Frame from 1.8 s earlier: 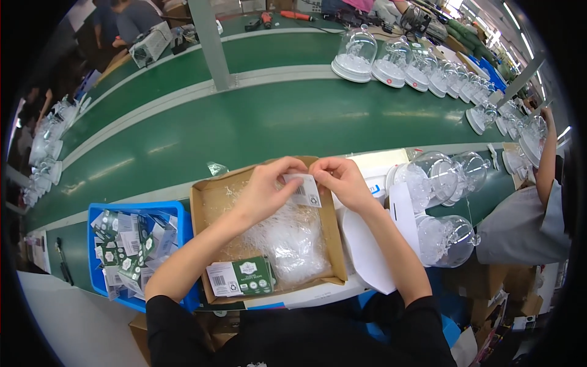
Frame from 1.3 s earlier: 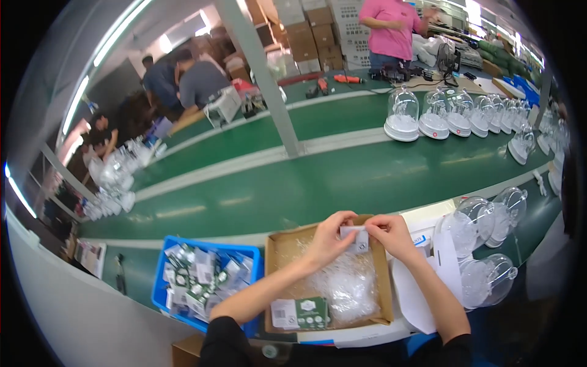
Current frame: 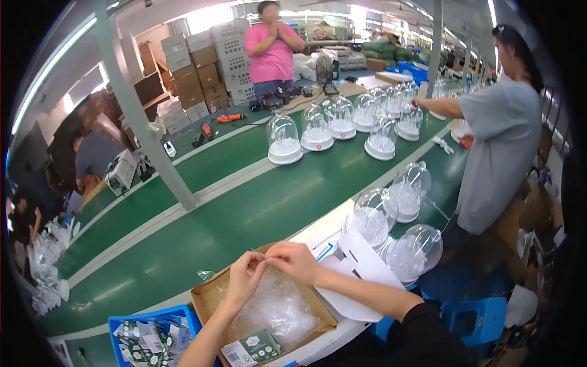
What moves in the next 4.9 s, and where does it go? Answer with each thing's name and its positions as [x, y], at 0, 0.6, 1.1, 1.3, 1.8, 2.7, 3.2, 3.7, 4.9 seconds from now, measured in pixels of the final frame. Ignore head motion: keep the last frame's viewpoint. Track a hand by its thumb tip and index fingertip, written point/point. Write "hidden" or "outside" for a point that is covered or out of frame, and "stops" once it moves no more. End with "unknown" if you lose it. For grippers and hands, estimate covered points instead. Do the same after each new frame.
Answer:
folded green and white hang tag: [262, 260] [277, 261] [267, 288] [269, 284] [273, 269] stops
left hand: [264, 262]/[261, 259] [260, 263]/[260, 266] [247, 260]/[248, 266] [247, 261]/[247, 264] [261, 260]/[260, 257] [265, 260]/[257, 247] stops
right hand: [270, 259]/[270, 256] [280, 240]/[273, 240] [268, 262]/[263, 259] [269, 259]/[260, 254] [271, 255]/[266, 255] [276, 250]/[272, 253] stops

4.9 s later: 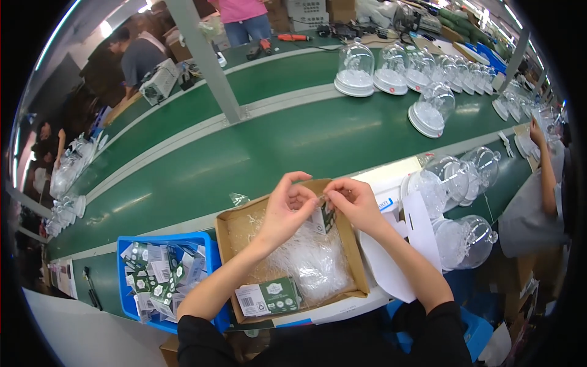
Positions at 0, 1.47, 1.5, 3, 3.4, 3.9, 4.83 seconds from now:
left hand: [316, 202]/[310, 178] [316, 202]/[315, 186] [315, 203]/[314, 187] [314, 205]/[316, 190] [315, 207]/[318, 191] [313, 207]/[314, 192] [321, 199]/[321, 190]
right hand: [330, 194]/[325, 193] [325, 200]/[324, 197] [326, 199]/[324, 196] [324, 206]/[323, 203] [323, 208]/[322, 204] [321, 208]/[320, 204] [334, 197]/[331, 197]

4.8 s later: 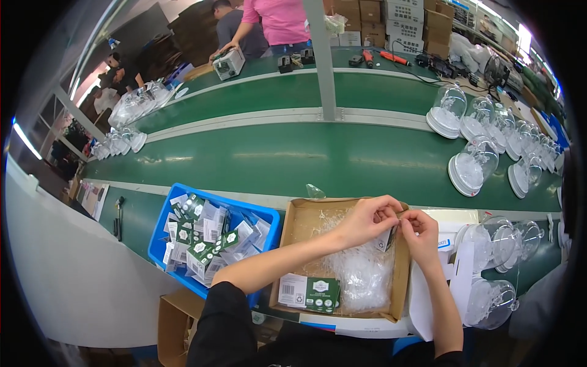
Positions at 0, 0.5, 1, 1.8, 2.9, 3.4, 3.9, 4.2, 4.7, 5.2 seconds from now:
folded green and white hang tag: [384, 239] [385, 238] [386, 239] [387, 238] [400, 210] [404, 215] [403, 210] [397, 213] [389, 216] [405, 186]
left hand: [395, 218]/[397, 210] [396, 219]/[399, 211] [396, 219]/[399, 212] [396, 220]/[399, 211] [400, 222]/[402, 200] [396, 218]/[403, 208] [395, 204]/[401, 197] [398, 201]/[399, 194] [392, 203]/[396, 196] [411, 177]/[417, 169]
right hand: [403, 220]/[401, 219] [403, 220]/[401, 219] [403, 220]/[401, 220] [403, 221]/[401, 220] [425, 207]/[422, 208] [424, 205]/[422, 208] [425, 201]/[423, 205] [421, 201]/[418, 204] [411, 187]/[409, 190] [432, 163]/[433, 162]

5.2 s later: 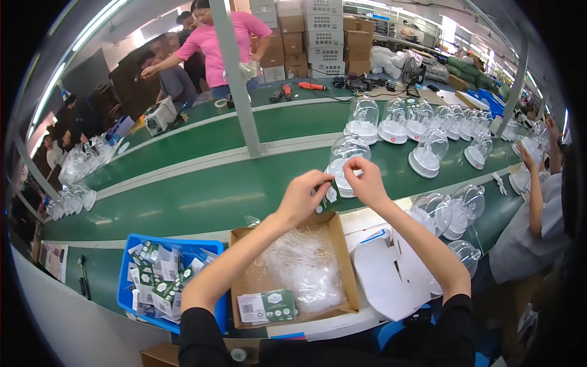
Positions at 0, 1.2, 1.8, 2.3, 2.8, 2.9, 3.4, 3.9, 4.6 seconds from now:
folded green and white hang tag: [326, 195] [348, 151] [347, 138] [338, 135] [300, 136] [300, 121] [274, 100] [269, 90] [244, 89]
clear dome ornament with white base: [349, 163] [349, 163] [349, 163] [349, 163] [314, 145] [310, 124] [295, 107] [291, 112] [261, 116]
left hand: [328, 186]/[331, 178] [343, 146]/[344, 145] [344, 141]/[343, 139] [335, 144]/[333, 142] [308, 122]/[304, 119] [305, 107]/[302, 102] [293, 100]/[295, 95] [281, 116]/[279, 95] [249, 239]/[255, 225]
right hand: [346, 169]/[347, 168] [359, 142]/[365, 142] [348, 140]/[352, 138] [344, 143]/[348, 141] [350, 203]/[358, 180] [349, 208]/[359, 182] [340, 213]/[351, 180] unknown

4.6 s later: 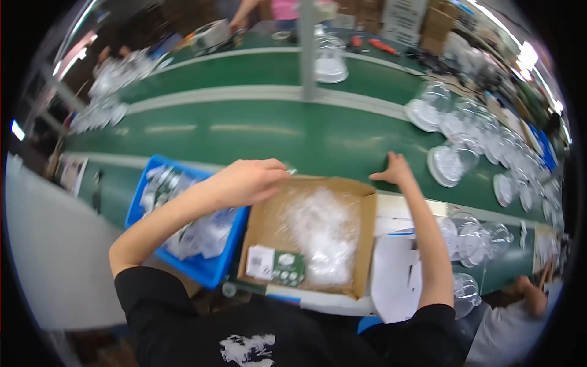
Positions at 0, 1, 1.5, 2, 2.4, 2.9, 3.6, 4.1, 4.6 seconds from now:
green and white hang tag: hidden [274, 260] [275, 241] [282, 235] [280, 219] [295, 220] hidden hidden hidden
left hand: [276, 190]/[286, 177] [284, 265]/[288, 247] [283, 235]/[290, 224] [281, 228]/[282, 222] [272, 210]/[289, 205] [283, 208]/[283, 204] [277, 214]/[283, 206] [290, 217]/[290, 205] [281, 205]/[283, 195]
right hand: [372, 180]/[390, 154] [330, 212]/[332, 211] [332, 203]/[338, 182] [329, 206]/[332, 196] [328, 204]/[332, 202] [318, 202]/[326, 202] [294, 225]/[300, 221] [289, 229]/[289, 222] [302, 213]/[299, 211]

